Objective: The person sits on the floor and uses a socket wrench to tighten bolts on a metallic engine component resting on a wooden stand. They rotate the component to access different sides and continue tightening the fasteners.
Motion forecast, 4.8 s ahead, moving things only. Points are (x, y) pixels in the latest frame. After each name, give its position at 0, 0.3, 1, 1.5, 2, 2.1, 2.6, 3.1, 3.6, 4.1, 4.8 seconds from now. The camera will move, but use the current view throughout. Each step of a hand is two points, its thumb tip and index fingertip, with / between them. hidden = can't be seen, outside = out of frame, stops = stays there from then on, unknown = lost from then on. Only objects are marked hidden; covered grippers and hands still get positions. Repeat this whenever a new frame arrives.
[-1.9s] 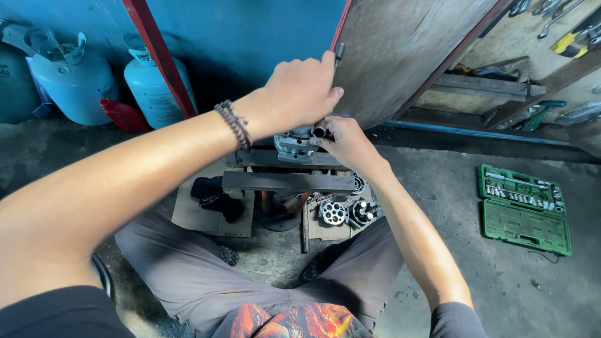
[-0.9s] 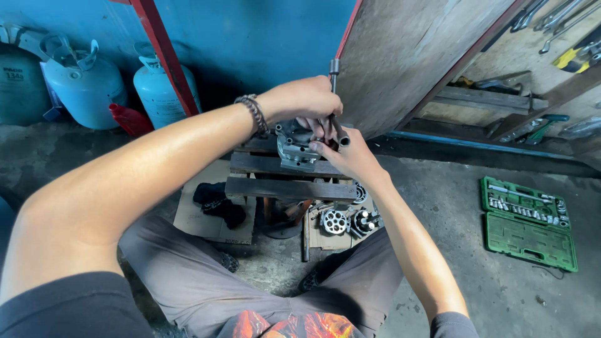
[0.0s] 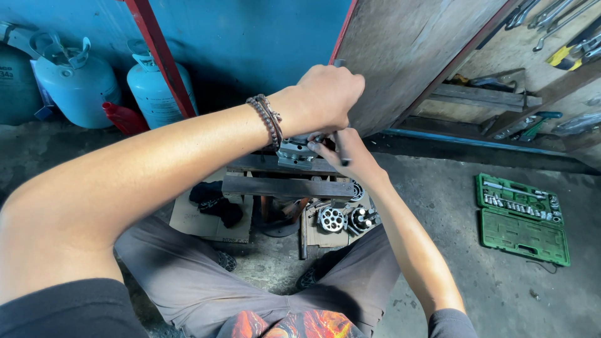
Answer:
Y-shaped metal socket wrench: (338, 117) (342, 112) (334, 106) (354, 119) (341, 111) (338, 111) (340, 110) (333, 104) (335, 108) (329, 106) (339, 116)
left hand: (337, 114)/(339, 102) (344, 98)/(347, 95) (326, 106)/(317, 108) (333, 105)/(370, 109) (350, 116)/(328, 105) (347, 107)/(330, 98) (349, 103)/(352, 73) (303, 125)/(339, 122) (336, 119)/(319, 110) (337, 109)/(317, 123) (336, 115)/(333, 109)

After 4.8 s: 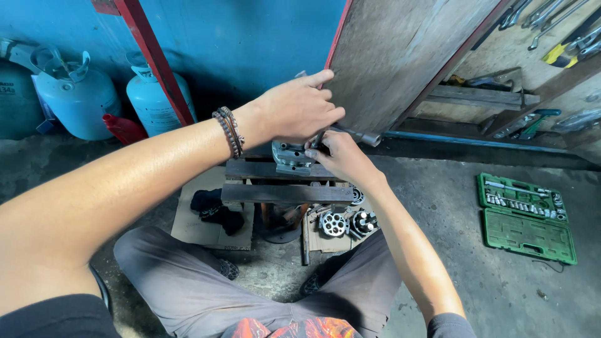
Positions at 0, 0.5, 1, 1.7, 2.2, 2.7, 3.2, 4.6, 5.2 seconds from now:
Y-shaped metal socket wrench: (332, 120) (319, 104) (327, 114) (332, 110) (333, 123) (328, 108) (297, 82) (171, 210) (240, 161)
small metal fastener: hidden hidden hidden hidden hidden hidden (316, 140) (235, 140) (234, 146)
left hand: (329, 120)/(326, 114) (321, 116)/(304, 123) (325, 111)/(332, 78) (332, 118)/(330, 119) (331, 129)/(318, 121) (327, 116)/(308, 116) (304, 84)/(276, 98) (168, 204)/(191, 211) (253, 161)/(233, 181)
right hand: (306, 149)/(309, 147) (308, 148)/(310, 149) (315, 143)/(319, 156) (306, 142)/(318, 155) (311, 148)/(311, 145) (310, 147)/(304, 134) (314, 145)/(314, 141) (233, 145)/(236, 141) (296, 186)/(296, 160)

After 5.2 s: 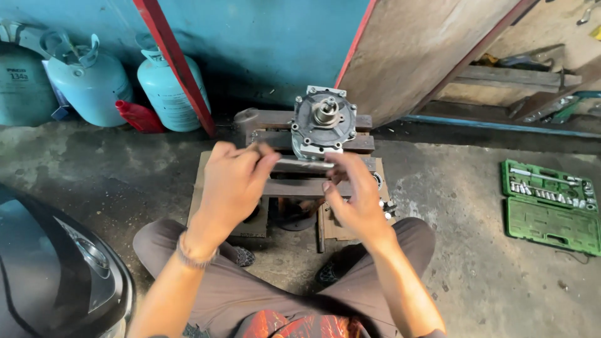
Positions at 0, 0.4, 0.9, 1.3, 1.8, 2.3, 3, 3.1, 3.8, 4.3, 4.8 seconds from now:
Y-shaped metal socket wrench: (268, 157) (364, 107) (367, 105) (369, 105) (372, 106) (364, 96) (366, 105) (367, 102) (359, 79) (360, 88) (369, 86)
metal compressor housing: (323, 122) (323, 122) (323, 122) (323, 122) (323, 122) (323, 142) (324, 136) (323, 135) (309, 116) (318, 137) (318, 137)
left hand: (282, 157)/(259, 178) (361, 102)/(355, 103) (353, 104)/(362, 98) (381, 118)/(359, 104) (379, 121)/(358, 107) (374, 105)/(356, 100) (380, 114)/(367, 104) (384, 110)/(358, 103) (348, 95)/(353, 98) (354, 97)/(350, 100) (345, 69)/(409, 33)
right hand: (324, 182)/(324, 155) (344, 140)/(352, 138) (348, 137)/(348, 130) (349, 136)/(351, 128) (348, 128)/(348, 124) (332, 137)/(348, 119) (304, 144)/(340, 115) (310, 144)/(337, 117) (319, 146)/(344, 117) (351, 118)/(351, 110) (346, 126)/(348, 121)

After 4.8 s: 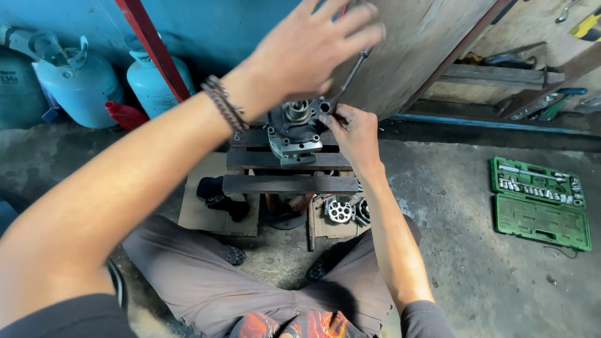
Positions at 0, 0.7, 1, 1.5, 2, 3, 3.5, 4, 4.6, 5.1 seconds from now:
Y-shaped metal socket wrench: (347, 80) (348, 82) (347, 95) (338, 77) (330, 99) (350, 107) (348, 84) (336, 84) (330, 90) (337, 87)
left hand: (323, 63)/(381, 25) (325, 93)/(338, 87) (342, 100)/(342, 92) (331, 78)/(322, 95) (364, 83)/(366, 77) (359, 108)/(349, 98) (352, 78)/(341, 82) (331, 92)/(336, 86) (331, 70)/(321, 33) (337, 104)/(333, 87)
right hand: (327, 119)/(328, 114) (286, 149)/(322, 105) (287, 156)/(313, 120) (285, 156)/(313, 121) (284, 155)/(308, 129) (322, 126)/(328, 115) (326, 116)/(325, 117) (318, 120)/(319, 113) (318, 116)/(318, 108) (319, 118)/(320, 108)

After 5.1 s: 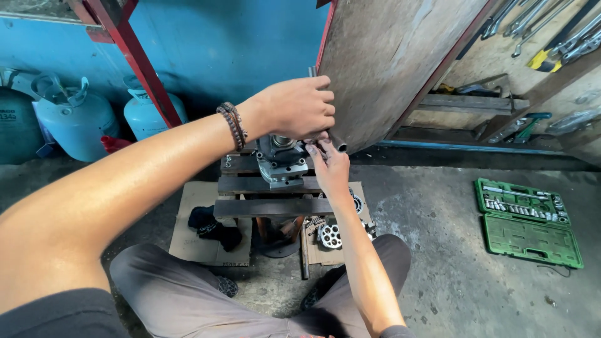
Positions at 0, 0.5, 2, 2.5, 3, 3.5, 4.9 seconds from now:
left hand: (325, 135)/(321, 121) (325, 105)/(318, 129) (327, 128)/(318, 119) (323, 116)/(330, 93) (318, 110)/(313, 119) (307, 132)/(349, 115) (318, 112)/(307, 130)

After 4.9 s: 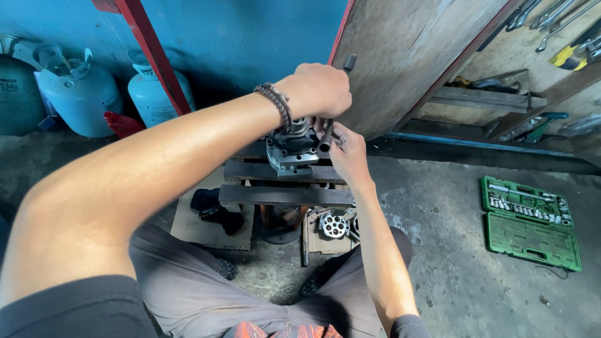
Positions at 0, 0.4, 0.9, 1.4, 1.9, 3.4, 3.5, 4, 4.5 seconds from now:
Y-shaped metal socket wrench: (335, 108) (335, 103) (338, 99) (345, 96) (332, 106) (344, 101) (346, 99) (337, 99) (340, 105)
left hand: (334, 94)/(321, 112) (329, 106)/(359, 83) (329, 99)/(325, 90) (328, 113)/(363, 104) (334, 102)/(325, 109) (334, 101)/(355, 93) (330, 114)/(347, 101) (341, 88)/(324, 117) (333, 97)/(327, 100)

